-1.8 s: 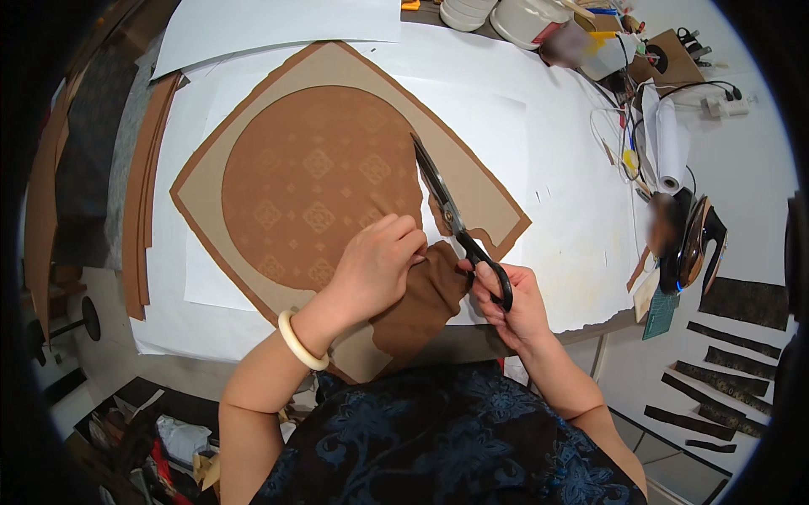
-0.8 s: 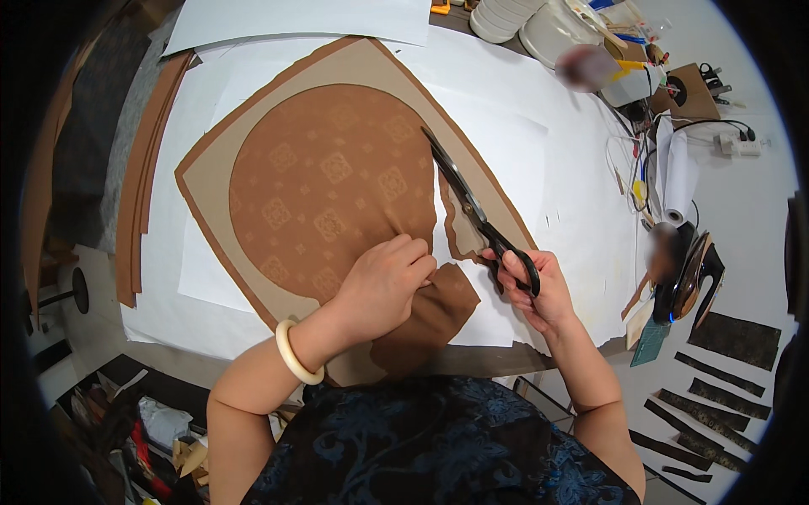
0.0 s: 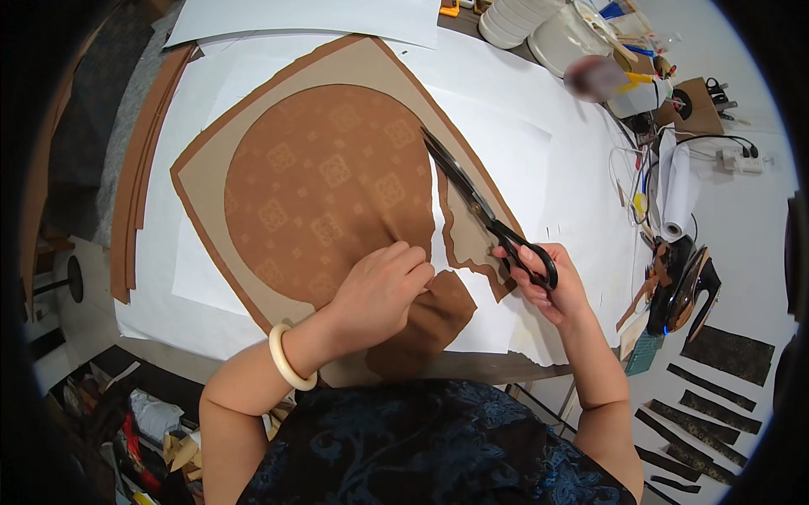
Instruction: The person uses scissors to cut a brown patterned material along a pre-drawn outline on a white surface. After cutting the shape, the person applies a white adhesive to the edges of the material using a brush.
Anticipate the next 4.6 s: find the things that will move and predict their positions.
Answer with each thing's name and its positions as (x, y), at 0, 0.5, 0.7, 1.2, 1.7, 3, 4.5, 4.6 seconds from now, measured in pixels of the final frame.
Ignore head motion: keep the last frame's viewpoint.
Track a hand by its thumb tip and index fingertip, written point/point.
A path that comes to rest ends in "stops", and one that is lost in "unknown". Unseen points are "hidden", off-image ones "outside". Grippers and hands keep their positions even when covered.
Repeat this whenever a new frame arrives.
black tailor's scissors: (483, 211) (474, 190) (476, 188) (473, 168) (470, 160) (477, 161) (467, 135) (465, 130)
right hand: (517, 245)/(495, 255) (507, 223)/(488, 233) (512, 222)/(493, 231) (512, 198)/(497, 208) (518, 180)/(498, 196) (533, 170)/(505, 199) (518, 156)/(504, 169) (513, 150)/(501, 164)

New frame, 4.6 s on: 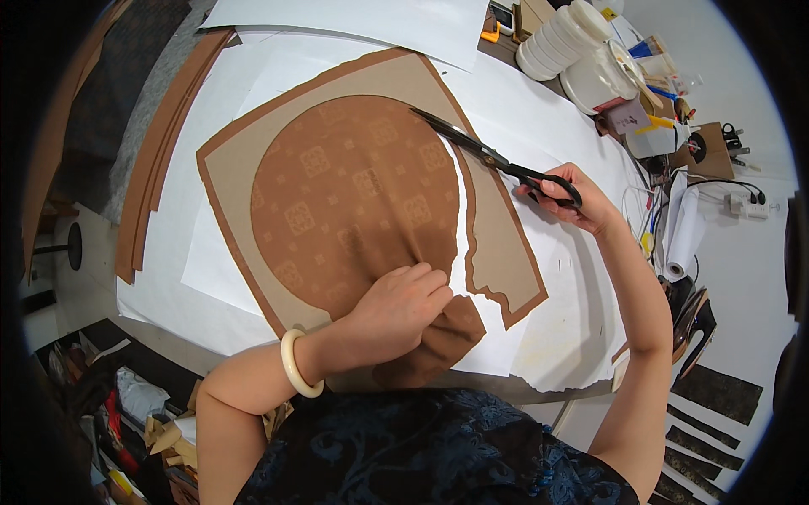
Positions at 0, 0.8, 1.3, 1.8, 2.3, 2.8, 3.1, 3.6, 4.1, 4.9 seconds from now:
black tailor's scissors: (493, 158) (478, 142) (475, 138) (545, 152) (536, 182) (616, 264) (627, 313) (517, 357) (484, 371) (465, 358)
brown patterned fabric with beige template: (360, 211) (360, 211) (360, 211) (369, 227) (362, 241) (407, 338) (377, 211) (382, 254) (379, 247) (378, 244)
left hand: (434, 307)/(434, 306) (434, 307)/(436, 306) (439, 309)/(438, 306) (247, 280)/(221, 252) (247, 241)/(244, 220) unknown
right hand: (538, 183)/(523, 194) (527, 162)/(512, 176) (523, 161)/(511, 170) (541, 211)/(549, 204) (523, 231)/(532, 228) (584, 326)/(590, 294) (592, 363)/(596, 329) (524, 405)/(507, 393) (496, 413)/(465, 405) (472, 402)/(433, 389)

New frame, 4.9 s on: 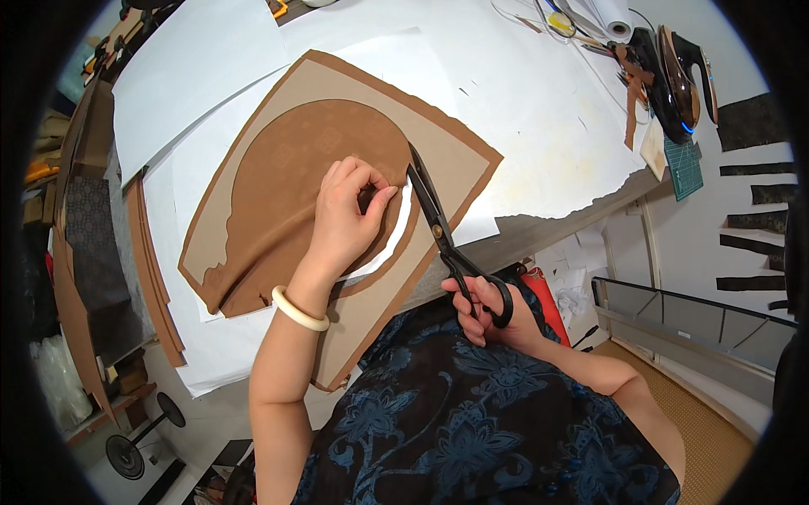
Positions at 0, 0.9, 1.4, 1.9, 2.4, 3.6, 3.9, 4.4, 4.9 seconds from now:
black tailor's scissors: (441, 235) (450, 229) (448, 213) (452, 199) (454, 185) (444, 157) (447, 153) (467, 153) (441, 132)
left hand: (388, 189)/(378, 190) (390, 192)/(379, 193) (390, 193)/(380, 193) (392, 196)/(381, 195) (392, 199)/(382, 199) (392, 208)/(382, 204) stops
right hand: (478, 273)/(441, 286) (476, 268)/(452, 273) (475, 253)/(455, 260) (484, 233)/(467, 244) (491, 218)/(475, 231) (488, 179)/(474, 194) (492, 174)/(480, 186) (518, 168)/(502, 184) (486, 138)/(478, 163)

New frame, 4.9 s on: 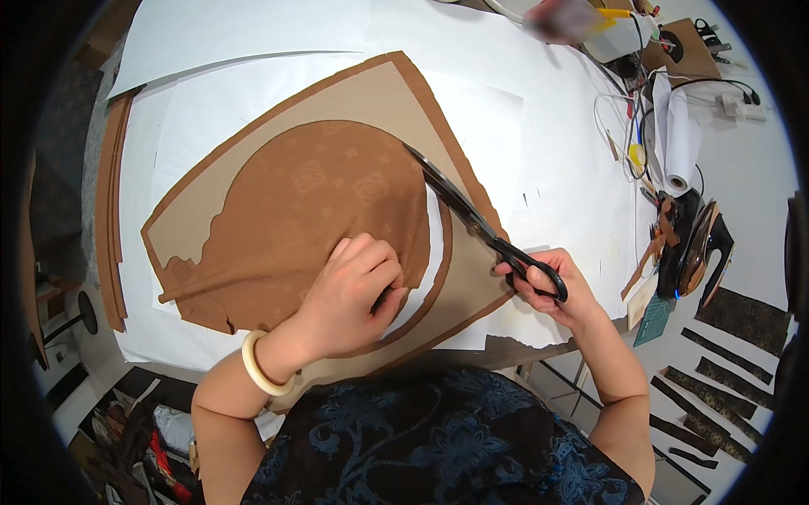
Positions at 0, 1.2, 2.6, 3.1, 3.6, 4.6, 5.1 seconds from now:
black tailor's scissors: (483, 229) (476, 198) (457, 159) (514, 166) (538, 251) (429, 316) (396, 320)
brown patterned fabric with beige template: (325, 226) (319, 228) (319, 228) (322, 237) (298, 250) (279, 248) (278, 242)
left hand: (397, 290)/(393, 290) (397, 291)/(393, 291) (400, 294)/(398, 288) (411, 354)/(432, 302) (238, 362)/(279, 335) (344, 276)/(344, 272) (343, 279)/(344, 276)
right hand: (524, 268)/(500, 274) (527, 232)/(503, 238) (515, 179)/(500, 190) (558, 225)/(541, 205) (567, 310)/(544, 288) (471, 360)/(436, 361) (429, 370)/(389, 366)

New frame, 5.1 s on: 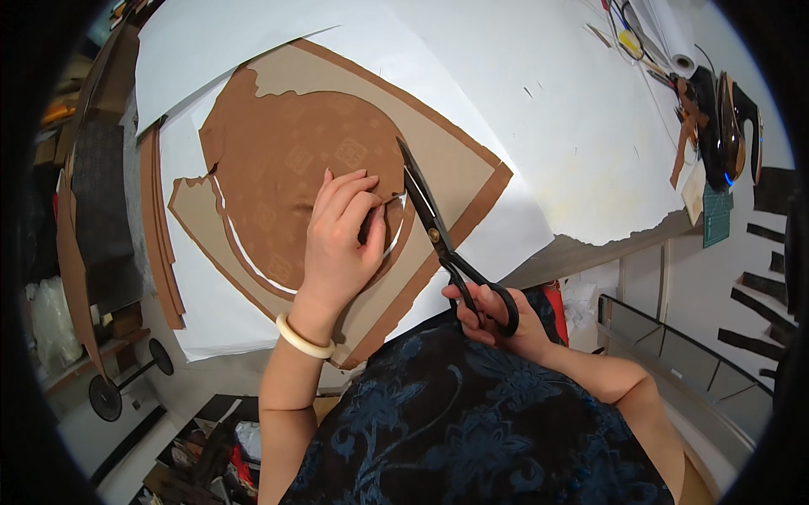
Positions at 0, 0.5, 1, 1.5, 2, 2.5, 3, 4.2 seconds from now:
black tailor's scissors: (437, 237) (440, 238) (441, 240) (447, 231) (458, 229) (448, 206) (455, 195) (455, 160)
right hand: (481, 282)/(443, 294) (478, 288)/(442, 290) (471, 288)/(439, 289) (479, 274)/(453, 283) (498, 273)/(471, 283) (488, 248)/(465, 260) (495, 233)/(475, 244) (503, 188)/(487, 201)

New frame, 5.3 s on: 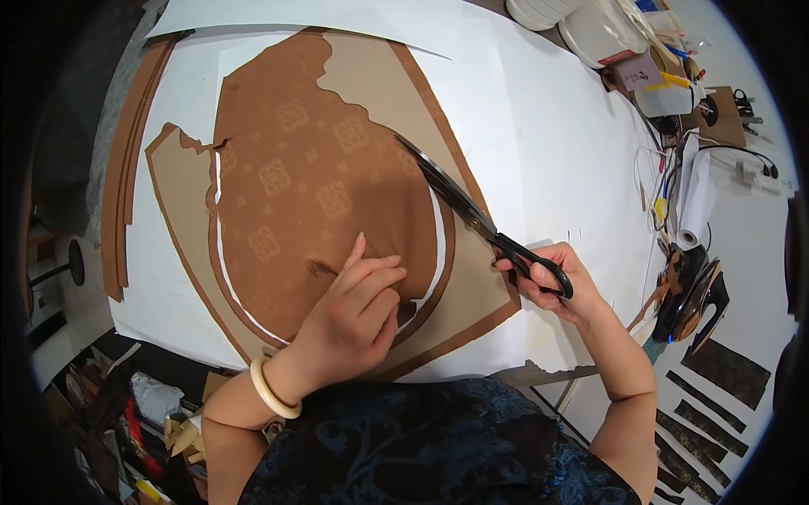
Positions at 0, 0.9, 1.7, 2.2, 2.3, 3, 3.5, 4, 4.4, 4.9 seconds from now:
black tailor's scissors: (480, 222) (471, 195) (467, 186) (444, 204) (439, 206) (423, 214) (412, 218) (397, 223) (418, 214) (431, 199)
brown patterned fabric with beige template: (325, 210) (325, 208) (326, 209) (320, 216) (319, 220) (304, 217) stops
left hand: (390, 306)/(392, 307) (393, 311)/(395, 307) (393, 308)/(396, 305) (390, 304)/(390, 303) (387, 303)/(388, 301) (354, 272)/(348, 273) (345, 266)/(339, 267) (345, 265)/(340, 269) stops
right hand: (529, 267)/(499, 270) (522, 235)/(498, 238) (512, 230)/(499, 229) (485, 246)/(462, 255) (480, 248)/(458, 257) (467, 257)/(436, 270) (446, 267)/(419, 277) (425, 276)/(399, 282) (450, 263)/(427, 272) (468, 246)/(450, 255)

